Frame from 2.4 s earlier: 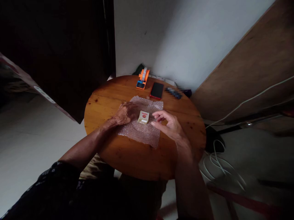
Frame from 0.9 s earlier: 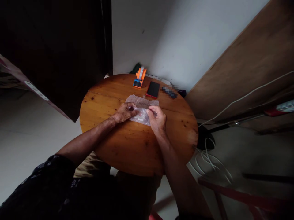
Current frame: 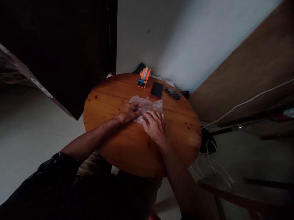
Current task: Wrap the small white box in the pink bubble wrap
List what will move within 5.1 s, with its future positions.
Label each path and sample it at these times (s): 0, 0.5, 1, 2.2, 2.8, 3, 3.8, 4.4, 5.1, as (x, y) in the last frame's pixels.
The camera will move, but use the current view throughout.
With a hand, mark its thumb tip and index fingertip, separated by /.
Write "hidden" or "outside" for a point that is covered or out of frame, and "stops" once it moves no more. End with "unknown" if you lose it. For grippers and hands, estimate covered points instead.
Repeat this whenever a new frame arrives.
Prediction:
left hand: (142, 113)/(142, 107) (131, 108)/(130, 105) (129, 111)/(125, 113) (144, 117)/(147, 115) (143, 118)/(148, 112) (145, 116)/(148, 114) (144, 117)/(147, 112) (145, 117)/(142, 117) (145, 117)/(147, 114)
right hand: (141, 118)/(141, 115) (141, 118)/(139, 111) (141, 118)/(138, 111) (151, 116)/(146, 109) (154, 117)/(160, 110) (155, 118)/(156, 112) (147, 118)/(148, 107) (148, 119)/(148, 106) (151, 114)/(149, 107)

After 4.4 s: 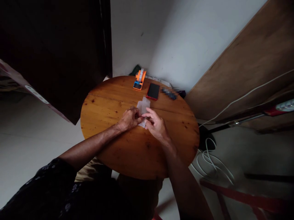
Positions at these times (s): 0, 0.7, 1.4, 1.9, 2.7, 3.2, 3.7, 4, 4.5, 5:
pink bubble wrap sheet: (144, 112) (143, 112) (143, 109) (144, 111) (141, 119) (141, 115) (140, 118) (140, 120) (139, 120) (138, 121)
left hand: (142, 118)/(139, 118) (142, 118)/(144, 115) (142, 120)/(145, 112) (142, 118)/(139, 112) (136, 122)/(143, 113) (141, 116)/(139, 104) (142, 118)/(138, 103) (143, 120)/(141, 105) (140, 117)/(140, 106) (138, 116)/(139, 106)
right hand: (145, 120)/(144, 108) (148, 115)/(146, 108) (141, 107)/(143, 105) (143, 110)/(143, 109) (143, 122)/(140, 115) (143, 111)/(141, 112) (143, 111)/(142, 114) (142, 110)/(141, 112) (142, 112)/(138, 113) (142, 118)/(137, 117)

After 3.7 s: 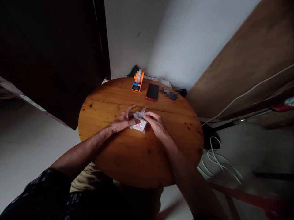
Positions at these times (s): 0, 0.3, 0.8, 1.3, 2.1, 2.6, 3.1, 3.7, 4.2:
left hand: (141, 122)/(137, 106) (142, 124)/(140, 108) (140, 121)/(139, 109) (137, 119)/(138, 109) (137, 118)/(138, 113) (137, 118)/(137, 113) (129, 110)/(129, 108) (140, 123)/(143, 120) (138, 122)/(139, 122)
right hand: (142, 115)/(142, 117) (141, 114)/(141, 115) (141, 116)/(138, 117) (142, 122)/(136, 121) (141, 123)/(136, 123) (146, 120)/(142, 116) (154, 113)/(152, 112) stops

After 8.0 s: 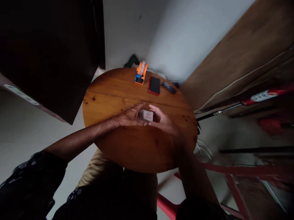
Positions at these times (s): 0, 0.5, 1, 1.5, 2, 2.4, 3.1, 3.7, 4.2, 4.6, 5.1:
small white box with red logo: (147, 116) (146, 113) (148, 116) (152, 115) (154, 115) (156, 118) (154, 116) (159, 117) stops
pink bubble wrap sheet: (147, 116) (146, 119) (147, 119) (147, 120) (148, 119) (150, 120) (149, 115) (150, 115) (149, 116) (151, 112) (152, 111)
left hand: (145, 123)/(145, 103) (143, 123)/(147, 104) (143, 123)/(148, 104) (146, 123)/(150, 104) (148, 125)/(151, 104) (149, 131)/(154, 106) (147, 125)/(150, 115) (149, 123)/(151, 109) (148, 120)/(151, 105) (146, 109)/(142, 101) (147, 114)/(145, 105)
right hand: (148, 124)/(149, 106) (145, 124)/(148, 108) (153, 118)/(150, 113) (153, 111)/(151, 113) (157, 107)/(153, 107) (163, 101)/(160, 105) (158, 110)/(156, 101) (158, 103)/(160, 99) (152, 109)/(152, 108) (160, 102)/(160, 108) (159, 104)/(157, 107)

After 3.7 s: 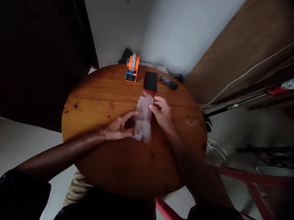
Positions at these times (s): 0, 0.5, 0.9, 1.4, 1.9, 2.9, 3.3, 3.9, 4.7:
small white box with red logo: (142, 129) (142, 129) (142, 129) (142, 129) (142, 129) (142, 129) (143, 121) (176, 117) (177, 116)
pink bubble wrap sheet: (143, 119) (141, 121) (144, 115) (143, 114) (142, 110) (140, 122) (137, 122) stops
left hand: (138, 132)/(142, 113) (135, 128)/(141, 108) (133, 114)/(130, 103) (135, 120)/(133, 108) (120, 108)/(121, 99) (129, 129)/(131, 124) (135, 138)/(140, 109) (135, 144)/(141, 120) (135, 131)/(135, 114)
right hand: (151, 104)/(154, 98) (143, 112)/(144, 111) (152, 103)/(154, 109) (150, 106)/(149, 109) (159, 103)/(161, 99) (148, 130)/(152, 132) (142, 129)/(139, 112) (173, 119)/(177, 106) (141, 115)/(140, 107)

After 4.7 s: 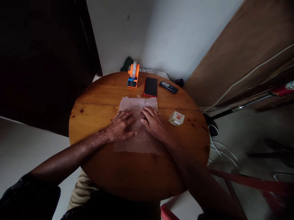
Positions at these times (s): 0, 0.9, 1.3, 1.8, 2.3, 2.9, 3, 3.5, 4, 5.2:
small white box with red logo: (177, 119) (177, 119) (177, 119) (177, 119) (160, 120) (139, 122) stops
pink bubble wrap sheet: (138, 125) (138, 125) (138, 125) (138, 125) (138, 125) (138, 125) (138, 125) (138, 125) (136, 123) (137, 115)
left hand: (137, 134)/(136, 118) (133, 123)/(129, 112) (131, 122)/(126, 108) (135, 132)/(136, 115) (134, 133)/(137, 116) (125, 124)/(131, 112) (125, 123)/(131, 112) (125, 124)/(130, 112) (129, 124)/(132, 114) (135, 127)/(134, 128)
right hand: (142, 119)/(141, 111) (146, 115)/(146, 107) (146, 115)/(148, 107) (148, 112)/(147, 106) unknown

